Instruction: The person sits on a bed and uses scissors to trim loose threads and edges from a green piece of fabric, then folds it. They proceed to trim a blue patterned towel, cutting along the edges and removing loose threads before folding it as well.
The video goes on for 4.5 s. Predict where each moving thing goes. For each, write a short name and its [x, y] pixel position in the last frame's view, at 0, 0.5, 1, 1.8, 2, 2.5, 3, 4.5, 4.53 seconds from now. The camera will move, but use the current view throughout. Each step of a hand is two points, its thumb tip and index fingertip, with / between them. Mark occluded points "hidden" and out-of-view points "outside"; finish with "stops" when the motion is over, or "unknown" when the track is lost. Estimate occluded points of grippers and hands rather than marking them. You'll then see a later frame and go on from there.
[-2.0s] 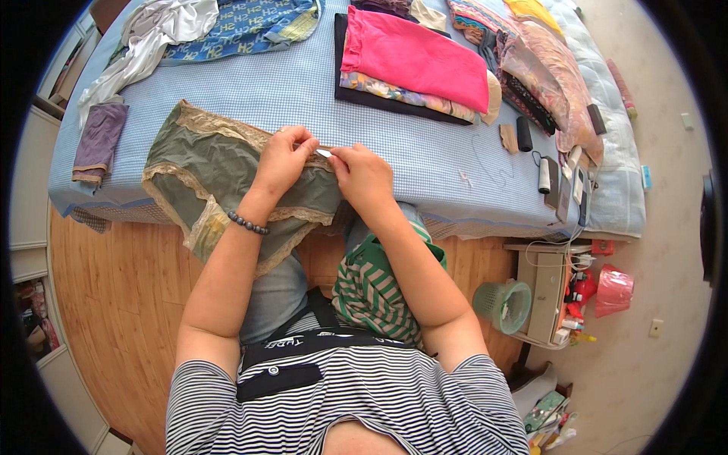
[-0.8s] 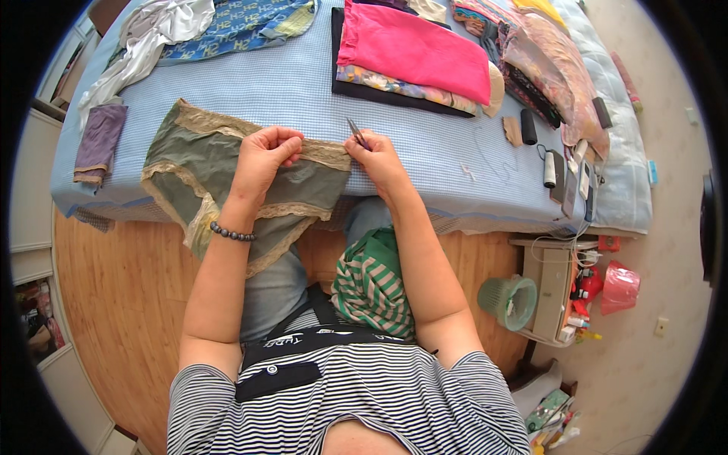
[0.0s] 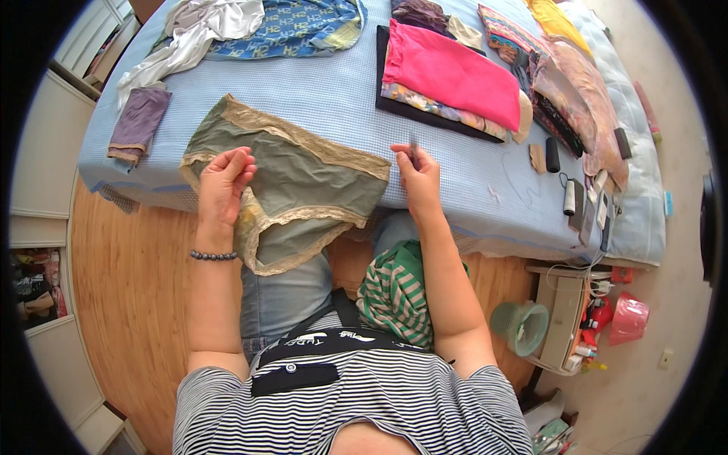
green lace-trimmed underwear: [290, 182] [290, 182] [290, 182] [282, 179] [282, 178] [287, 176] [284, 180] [283, 169] [283, 169]
purple thread snips: [414, 154] [362, 183] [375, 176] [391, 168] [395, 166] [400, 158] hidden [429, 152] [429, 152]
left hand: [240, 152]/[246, 148] [289, 160]/[320, 162] [295, 177]/[320, 170] [246, 228]/[235, 213] [241, 229]/[239, 223] [237, 248]/[239, 251] [227, 246]/[237, 235] [221, 207]/[246, 208] [219, 210]/[244, 210]
right hand: [398, 152]/[393, 149] [331, 183]/[337, 168] [462, 156]/[457, 166] [469, 171]/[472, 162] [382, 166]/[388, 150] [383, 159]/[395, 161] [418, 145]/[430, 126] [247, 212]/[259, 210] [251, 211]/[261, 206]

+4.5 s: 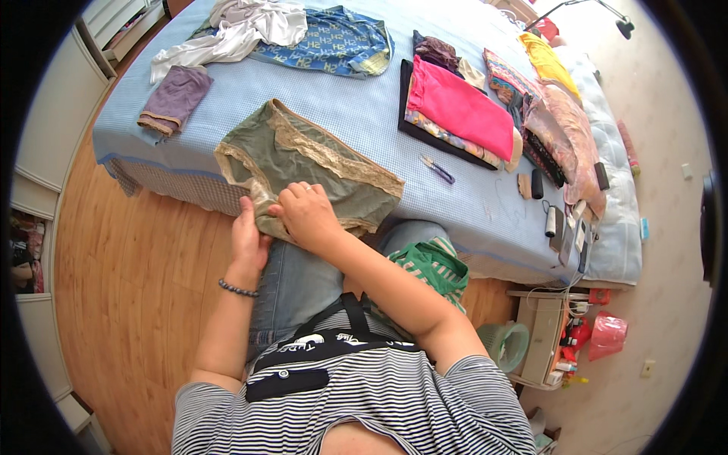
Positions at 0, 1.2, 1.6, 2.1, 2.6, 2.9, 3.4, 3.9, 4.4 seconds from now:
green lace-trimmed underwear: [309, 169] [302, 186] [310, 187] [309, 184] [304, 181] [296, 184] [293, 183] [319, 175] [319, 175]
purple thread snips: [438, 169] [438, 169] [438, 169] [435, 169] [386, 139] [349, 132] [291, 124] [409, 168] [422, 173]
left hand: [245, 196]/[268, 201] [249, 250]/[255, 258] [288, 118]/[287, 110] [282, 122]/[282, 125] [278, 116]/[279, 122] [280, 114]/[283, 117] [279, 112]/[284, 114] [319, 133]/[326, 133] [375, 179]/[377, 177]
right hand: [280, 200]/[290, 198] [389, 177]/[402, 181] [395, 180]/[404, 174] [436, 176]/[443, 170] [386, 151]/[390, 135] [302, 137]/[307, 124] [296, 133]/[299, 124] [411, 169]/[415, 158] [406, 185]/[403, 192]

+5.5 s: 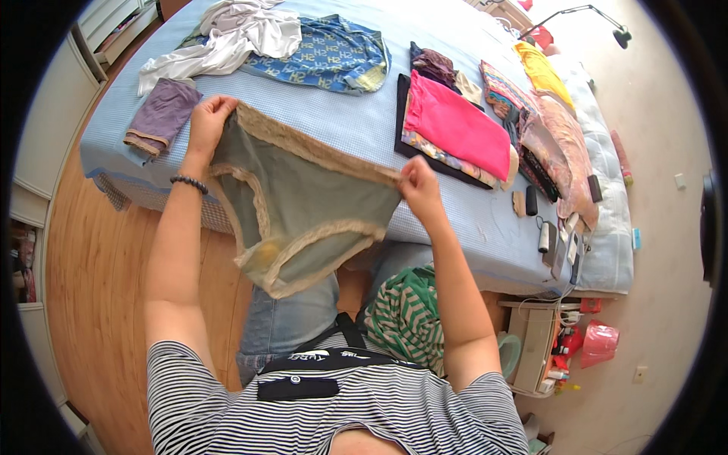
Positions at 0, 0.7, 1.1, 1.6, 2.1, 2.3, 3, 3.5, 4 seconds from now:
green lace-trimmed underwear: [298, 191] [283, 145] [284, 151] [282, 148] [287, 133] [287, 131] [286, 130] [284, 127] [290, 131]
left hand: [235, 99]/[238, 103] [269, 207]/[260, 199] [277, 225]/[274, 208] [273, 212]/[273, 204] [278, 106]/[270, 108] [250, 131]/[238, 124] [198, 145]/[196, 144] [269, 146]/[257, 118] [221, 126]/[212, 122]
right hand: [401, 176]/[405, 173] [303, 233]/[293, 214] [309, 239]/[301, 222] [314, 213]/[312, 206] [312, 106]/[321, 105] [335, 123]/[346, 113] [378, 155]/[380, 148] [307, 159]/[330, 124] [359, 162]/[370, 144]

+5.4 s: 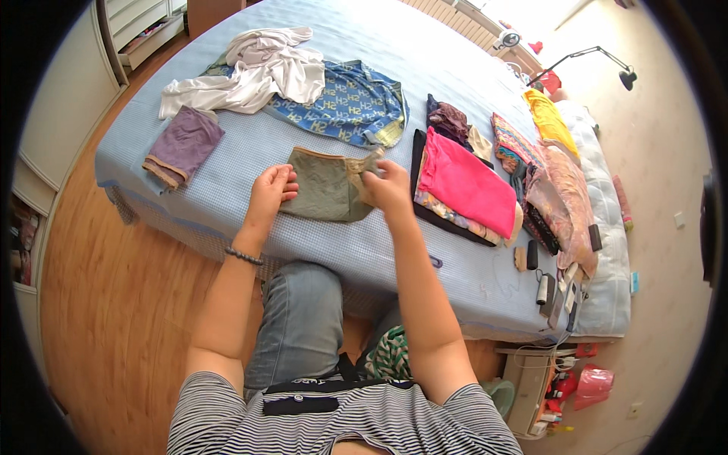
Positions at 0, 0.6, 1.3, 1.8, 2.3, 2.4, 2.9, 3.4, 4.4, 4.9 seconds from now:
green lace-trimmed underwear: [328, 185] [324, 180] [322, 180] [320, 180] [315, 181] [316, 176] [317, 188] [267, 183] [192, 142] [171, 100]
folded purple underwear: [184, 144] [184, 144] [184, 144] [184, 144] [184, 144] [184, 144] [184, 144] [184, 144] [213, 153] [197, 107]
left hand: [292, 168]/[295, 164] [318, 179]/[308, 171] [309, 200]/[300, 178] [296, 196]/[295, 182] [287, 187]/[274, 179] [303, 182]/[286, 178] [289, 188]/[292, 174] [251, 186]/[260, 168] [178, 145]/[167, 137] [158, 108]/[166, 104]
right hand: [366, 176]/[372, 167] [345, 205]/[347, 190] [337, 211]/[335, 202] [330, 219]/[329, 211] [296, 196]/[309, 164] [299, 197]/[310, 165] [340, 192]/[340, 173] [319, 205]/[316, 191] [347, 212]/[344, 206] [347, 212]/[344, 206]

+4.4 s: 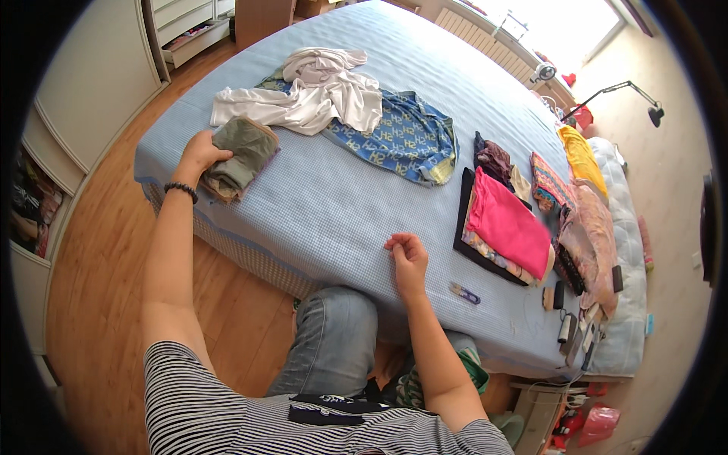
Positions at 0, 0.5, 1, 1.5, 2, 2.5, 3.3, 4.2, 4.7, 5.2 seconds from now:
green lace-trimmed underwear: [241, 154] [227, 108] [229, 147] stops
purple thread snips: [464, 292] [464, 292] [464, 292] [464, 292] [464, 292] [458, 289] [428, 191] [479, 241] [524, 323] [529, 319]
folded purple underwear: [264, 168] [256, 120] [255, 157] stops
left hand: [227, 154]/[215, 144] [214, 115]/[220, 111] [215, 134]/[203, 124] [260, 154]/[252, 126] [366, 212]/[369, 204] [420, 188]/[419, 179] [415, 177]/[411, 179] [451, 244]/[451, 240] [412, 264]/[414, 264] [409, 257]/[409, 255]
right hand: [395, 243]/[393, 238] [395, 243]/[393, 237] [392, 244]/[391, 237] [415, 199]/[418, 204] [432, 212]/[432, 219] [454, 292]/[462, 284] [426, 195]/[431, 185] [458, 243]/[459, 248] [514, 323]/[513, 329] [522, 321]/[526, 312]

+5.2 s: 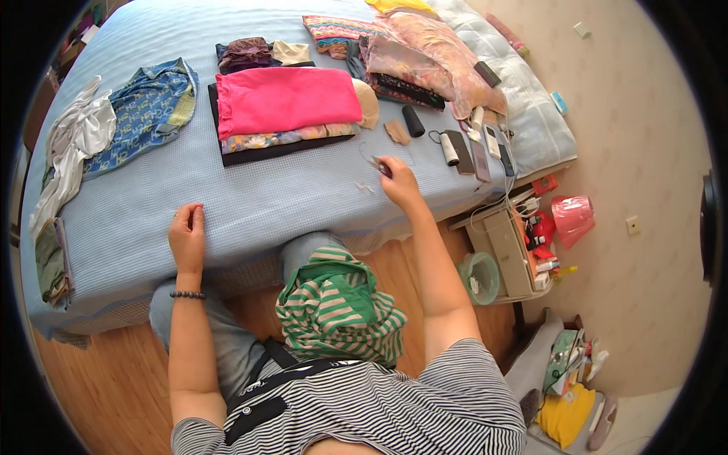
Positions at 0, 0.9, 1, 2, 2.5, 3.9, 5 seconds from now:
purple thread snips: [381, 167] [301, 180] stops
white thread scraps: [365, 188] [365, 188] [365, 188] [431, 200] [433, 165] hidden hidden
left hand: [199, 208]/[200, 206] [198, 207]/[197, 206] [198, 207]/[197, 206] [193, 206]/[193, 204] [188, 208]/[187, 205] [179, 205]/[178, 203] [178, 203]/[176, 201]
right hand: [382, 174]/[378, 162] [374, 179]/[375, 181] [371, 180]/[372, 181] [425, 200]/[422, 203] [428, 163]/[429, 171] [498, 256]/[500, 256] [504, 263]/[501, 272]

